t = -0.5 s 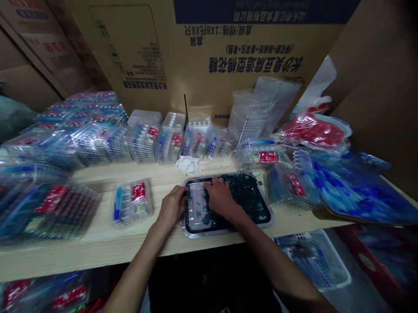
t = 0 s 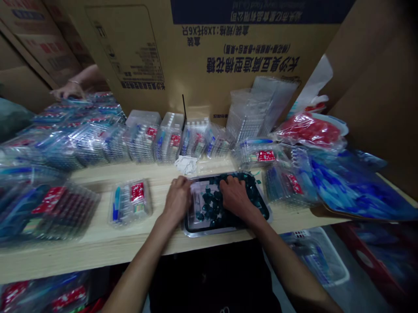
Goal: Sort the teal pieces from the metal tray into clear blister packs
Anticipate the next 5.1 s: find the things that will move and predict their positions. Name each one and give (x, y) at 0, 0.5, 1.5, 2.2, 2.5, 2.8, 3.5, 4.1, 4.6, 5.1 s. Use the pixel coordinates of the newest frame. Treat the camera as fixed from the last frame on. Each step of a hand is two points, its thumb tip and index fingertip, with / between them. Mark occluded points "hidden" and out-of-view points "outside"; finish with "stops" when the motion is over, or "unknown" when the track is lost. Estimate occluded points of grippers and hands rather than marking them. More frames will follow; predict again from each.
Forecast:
small teal piece: hidden hidden (216, 185) (213, 189) (180, 187) hidden hidden (183, 186) stops
small teal piece: hidden hidden hidden hidden hidden hidden hidden (219, 183) (206, 193) hidden
left hand: (189, 189)/(195, 184) (206, 181)/(213, 180) (219, 187)/(219, 182) (213, 193)/(212, 189) (181, 188)/(181, 185) (184, 193)/(189, 193) (185, 191)/(190, 186) (221, 184)/(219, 179) (202, 192)/(202, 189) (183, 198)/(190, 197)
right hand: (226, 191)/(222, 188) (230, 198)/(226, 193) (221, 189)/(218, 187) (220, 192)/(216, 193) (208, 203)/(200, 201) (200, 220)/(191, 219) (224, 191)/(220, 182) (223, 185)/(218, 181) (212, 193)/(209, 188) (219, 193)/(212, 193)

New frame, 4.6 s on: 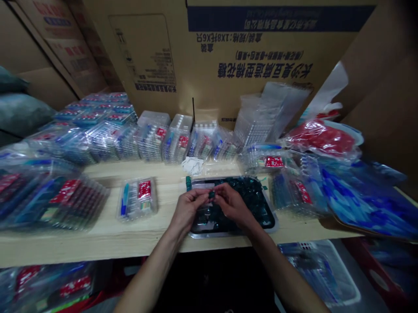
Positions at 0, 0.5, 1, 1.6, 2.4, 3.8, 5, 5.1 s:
small teal piece: (212, 195) hidden hidden hidden hidden (187, 195) stops
left hand: (208, 193)/(207, 190) (189, 198)/(195, 197) (187, 198)/(192, 195) (215, 189)/(214, 185) (214, 190)/(214, 185) (226, 191)/(222, 188) (212, 192)/(209, 190) (213, 191)/(210, 189)
right hand: (217, 195)/(214, 190) (224, 196)/(217, 196) (213, 198)/(212, 194) (219, 193)/(216, 189) (221, 195)/(218, 191) (226, 193)/(222, 190) (214, 197)/(213, 193) (216, 195)/(215, 193)

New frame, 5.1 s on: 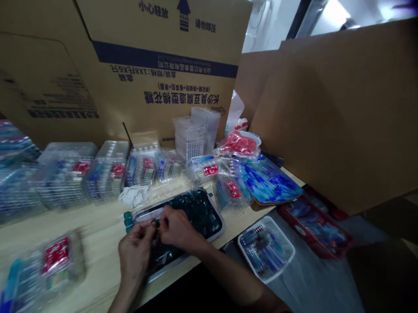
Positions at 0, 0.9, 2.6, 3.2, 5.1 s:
narrow clear blister insert: (129, 227) (129, 227) (120, 244) outside hidden
small teal piece: (127, 215) (127, 215) (118, 230) (18, 270) hidden
small teal piece: (129, 229) (129, 229) (120, 243) outside hidden
small teal piece: (129, 238) (129, 238) (128, 245) outside hidden
small teal piece: (157, 223) (162, 232) (127, 253) outside hidden
left hand: (157, 222)/(156, 220) (157, 235)/(163, 224) (128, 271)/(140, 255) outside unknown
right hand: (163, 225)/(162, 223) (168, 228)/(167, 231) unknown

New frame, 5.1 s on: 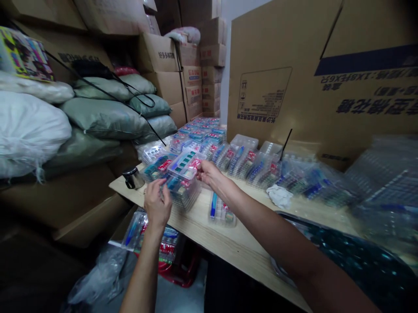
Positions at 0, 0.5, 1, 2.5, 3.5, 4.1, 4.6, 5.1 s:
clear blister pack with blue pen and red insert: hidden (180, 177) (179, 181) (190, 174) stops
clear blister pack with blue pen and red insert: (222, 209) (222, 209) (222, 209) (232, 185) (254, 214) (263, 214) stops
narrow clear blister insert: hidden hidden hidden hidden (322, 199) (318, 224) (273, 225) (274, 227)
left hand: (167, 186)/(168, 179) (176, 190)/(167, 177) (184, 192)/(181, 183) (235, 196)/(223, 179) (262, 220)/(253, 204) (311, 229)/(299, 214) (274, 227)/(269, 210) (323, 226)/(319, 219)

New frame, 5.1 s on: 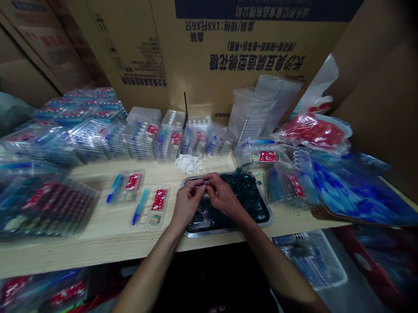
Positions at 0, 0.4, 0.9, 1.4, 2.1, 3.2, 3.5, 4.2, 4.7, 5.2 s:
small teal piece: (205, 183) (190, 186) hidden hidden (175, 185) stops
left hand: (204, 186)/(204, 180) (191, 186)/(191, 181) (181, 189)/(185, 186) (186, 187)/(193, 185) (190, 192)/(191, 190) (188, 199)/(186, 192) (189, 198)/(190, 193) (175, 194)/(180, 190) (178, 194)/(185, 191) (186, 191)/(192, 185)
right hand: (208, 187)/(202, 179) (222, 183)/(215, 182) (205, 207)/(193, 198) (199, 210)/(188, 207) (194, 198)/(188, 182) (191, 200)/(189, 196) (193, 199)/(192, 197) (200, 210)/(196, 206) (208, 210)/(204, 202) (220, 189)/(214, 184)

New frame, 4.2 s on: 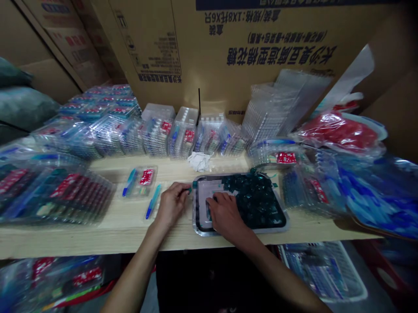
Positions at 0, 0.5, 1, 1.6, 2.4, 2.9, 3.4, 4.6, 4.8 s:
left hand: (189, 191)/(193, 188) (190, 191)/(197, 189) (199, 189)/(206, 183) (223, 182)/(221, 178) (194, 192)/(194, 189) (196, 189)/(195, 187) (199, 188)/(195, 183) (200, 197)/(205, 197) (195, 195)/(199, 193)
right hand: (213, 209)/(208, 204) (221, 210)/(217, 200) (234, 189)/(228, 184) (228, 187)/(222, 179) (218, 195)/(214, 189) (216, 199)/(210, 192) (206, 198)/(198, 188) (234, 194)/(224, 189) (224, 197)/(218, 191)

